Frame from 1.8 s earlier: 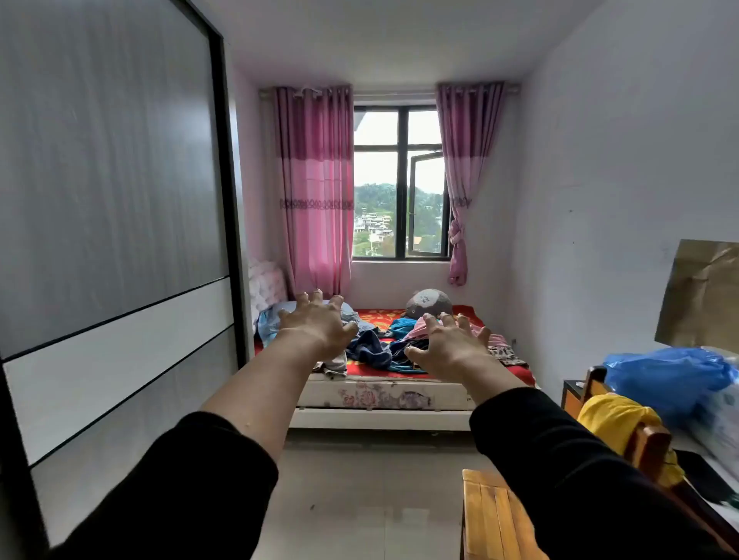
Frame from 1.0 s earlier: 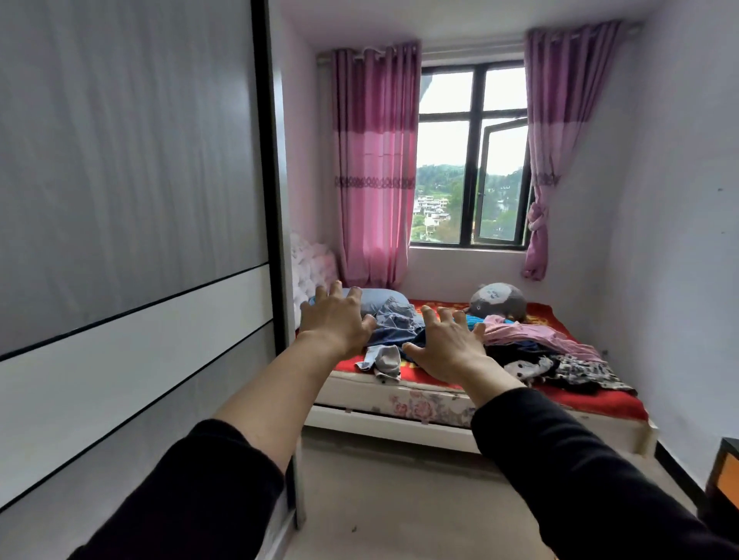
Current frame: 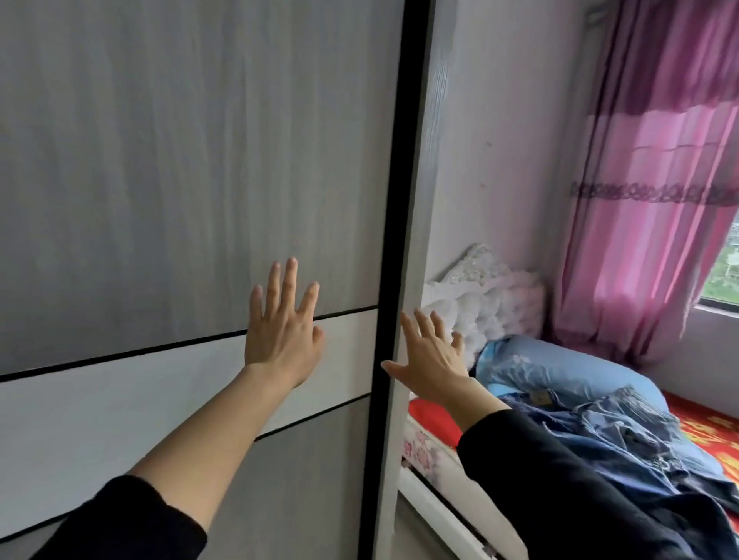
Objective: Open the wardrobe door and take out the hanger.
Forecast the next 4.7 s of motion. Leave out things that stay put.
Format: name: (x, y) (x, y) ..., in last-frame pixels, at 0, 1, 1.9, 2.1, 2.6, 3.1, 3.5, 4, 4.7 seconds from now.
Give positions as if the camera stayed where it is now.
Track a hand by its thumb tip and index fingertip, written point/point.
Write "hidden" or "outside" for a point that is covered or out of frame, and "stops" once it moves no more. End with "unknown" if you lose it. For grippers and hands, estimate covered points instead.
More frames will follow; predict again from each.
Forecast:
grey sliding wardrobe door: (196, 254) (186, 255) outside outside outside hidden hidden outside hidden
left hand: (318, 317)/(313, 272) (237, 317)/(235, 271) outside outside outside outside outside (21, 286)/(29, 241) (251, 197)/(251, 174)
right hand: (383, 356)/(404, 303) (275, 323)/(279, 263) (53, 354)/(52, 279) outside outside outside outside (109, 282)/(106, 240) (292, 224)/(291, 203)

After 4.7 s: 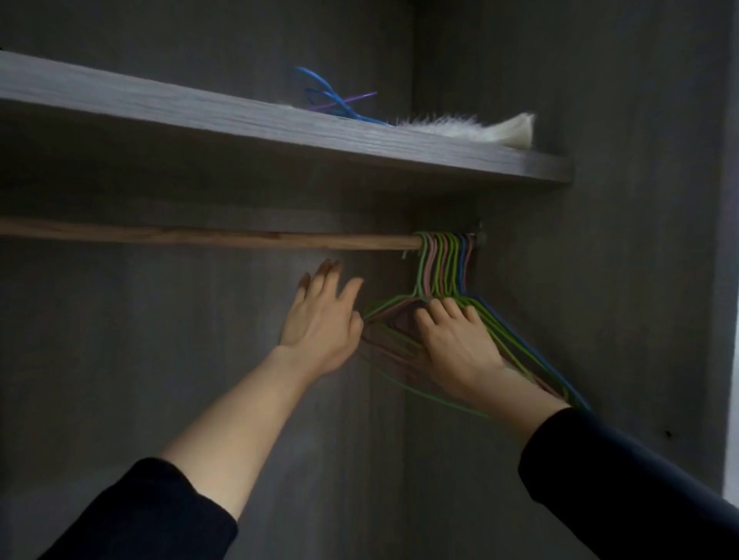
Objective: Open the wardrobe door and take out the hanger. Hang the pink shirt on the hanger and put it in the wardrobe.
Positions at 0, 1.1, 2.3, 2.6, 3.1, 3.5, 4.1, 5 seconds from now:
green wire hanger: (413, 303) (400, 277) hidden hidden hidden hidden hidden hidden
left hand: (360, 312)/(358, 272) (343, 263)/(344, 234) unknown
right hand: (420, 345)/(416, 310) (393, 258)/(392, 262) unknown

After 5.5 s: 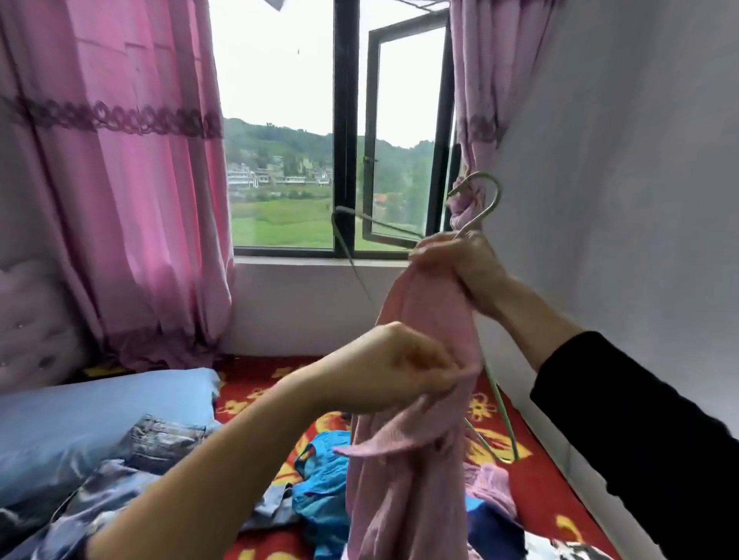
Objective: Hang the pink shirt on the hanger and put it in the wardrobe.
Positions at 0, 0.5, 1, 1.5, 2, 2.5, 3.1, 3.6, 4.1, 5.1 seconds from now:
green wire hanger: (445, 260) (442, 313) (441, 300) (465, 231) (451, 363) (444, 423) (382, 402) (390, 411) (369, 446) (335, 393)
pink shirt: (416, 421) (410, 451) (386, 390) (331, 375) (325, 474) (329, 492) (319, 508) (332, 509) (306, 552) (297, 508)
left hand: (457, 374)/(455, 384) (420, 359)/(428, 353) (388, 207)/(400, 215) (217, 187)/(212, 197) (301, 304)/(299, 308) (306, 326)/(301, 336) (307, 349)/(305, 356) (336, 414)/(331, 378) (315, 430)/(318, 441) (285, 384)/(266, 392)
right hand: (412, 257)/(412, 253) (437, 330)/(431, 315) (418, 323)/(423, 304) (435, 262)/(451, 259) (443, 337)/(439, 356) (428, 399)/(431, 419) (367, 383)/(379, 408) (367, 398)/(379, 412) (359, 486)/(356, 466) (427, 408)/(446, 408)

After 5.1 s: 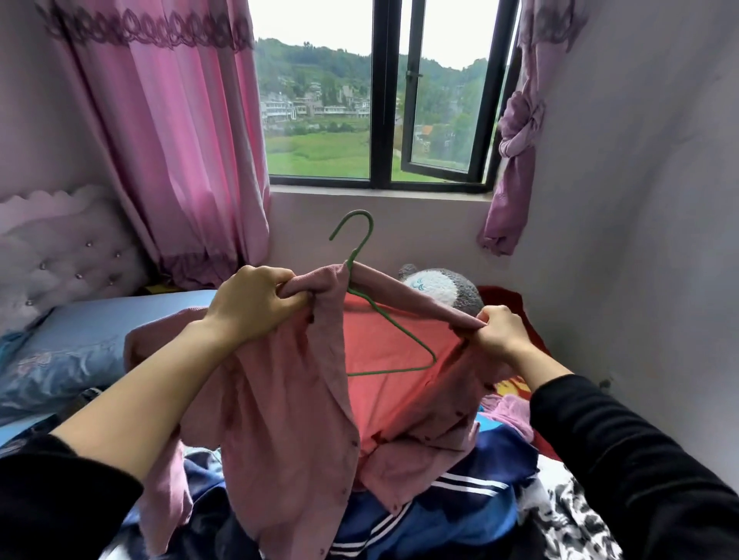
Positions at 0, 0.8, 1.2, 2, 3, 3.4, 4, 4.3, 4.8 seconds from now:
green wire hanger: (358, 303) (288, 185) (167, 113) hidden hidden hidden hidden hidden hidden
pink shirt: (323, 404) (291, 349) (222, 356) hidden hidden hidden hidden hidden hidden
left hand: (310, 289)/(292, 297) (245, 203)/(242, 198) (9, 265)/(12, 247) unknown
right hand: (451, 328)/(471, 329) (345, 216)/(358, 230) (259, 140)/(261, 155) outside unknown

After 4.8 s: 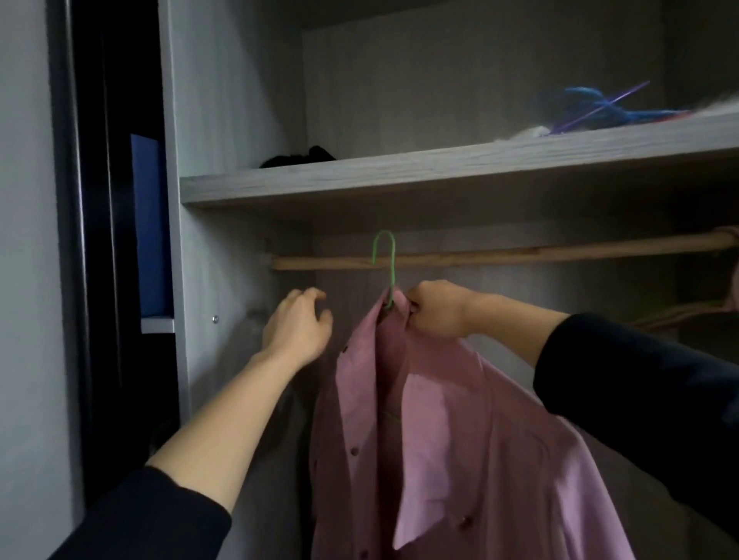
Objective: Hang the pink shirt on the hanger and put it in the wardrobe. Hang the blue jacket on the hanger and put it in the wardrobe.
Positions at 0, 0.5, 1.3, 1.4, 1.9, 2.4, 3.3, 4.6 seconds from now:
green wire hanger: (390, 298) (323, 278) hidden hidden hidden hidden hidden hidden
pink shirt: (445, 445) (332, 395) (295, 430) (295, 430) (295, 430) hidden hidden hidden
pink wire hanger: (722, 306) (722, 306) (722, 306) (722, 306) (722, 306) (729, 326) (724, 395) hidden
left hand: (326, 308)/(321, 291) (296, 259)/(297, 257) (292, 274)/(292, 257) (317, 276)/(312, 255) (519, 275)/(521, 242) (562, 259)/(553, 251) (582, 295)/(578, 255) unknown
right hand: (406, 312)/(421, 324) (329, 311)/(337, 327) (317, 331)/(324, 334) (359, 332)/(364, 334) (586, 332)/(588, 331) outside (712, 357)/(722, 383) unknown

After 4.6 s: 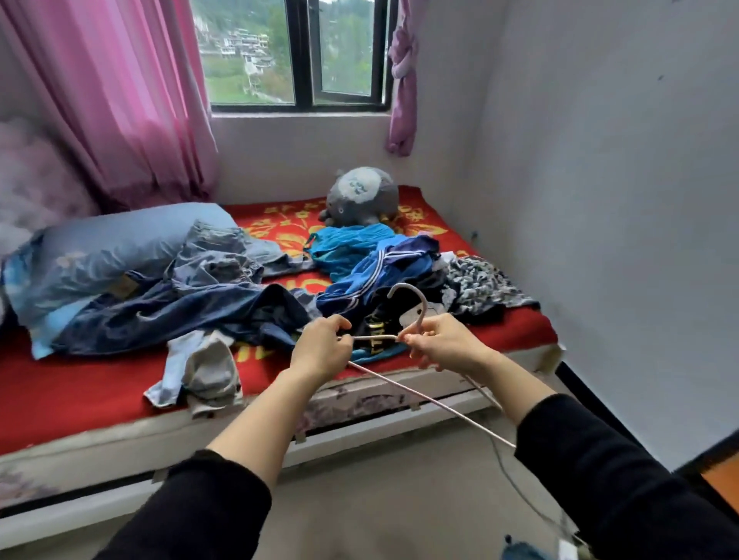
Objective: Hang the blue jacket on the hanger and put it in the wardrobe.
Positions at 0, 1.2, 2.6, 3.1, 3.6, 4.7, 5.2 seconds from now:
pink wire hanger: (410, 352) (427, 247) (421, 200) (432, 176) (415, 61) (420, 151) (393, 182)
blue jacket with white stripes: (381, 277) (387, 243) (400, 212) (395, 182) (380, 128) (383, 198) (382, 190)
left hand: (346, 333)/(350, 325) (373, 278)/(368, 277) (395, 214)/(397, 215) (369, 117)/(377, 121) (320, 43)/(323, 39) (347, 157)/(332, 164) (353, 152)/(343, 158)
right hand: (409, 337)/(401, 343) (412, 249)/(411, 248) (411, 193)/(404, 201) (421, 184)/(418, 186) (425, 74)/(420, 77) (418, 138)/(413, 143) (385, 177)/(391, 180)

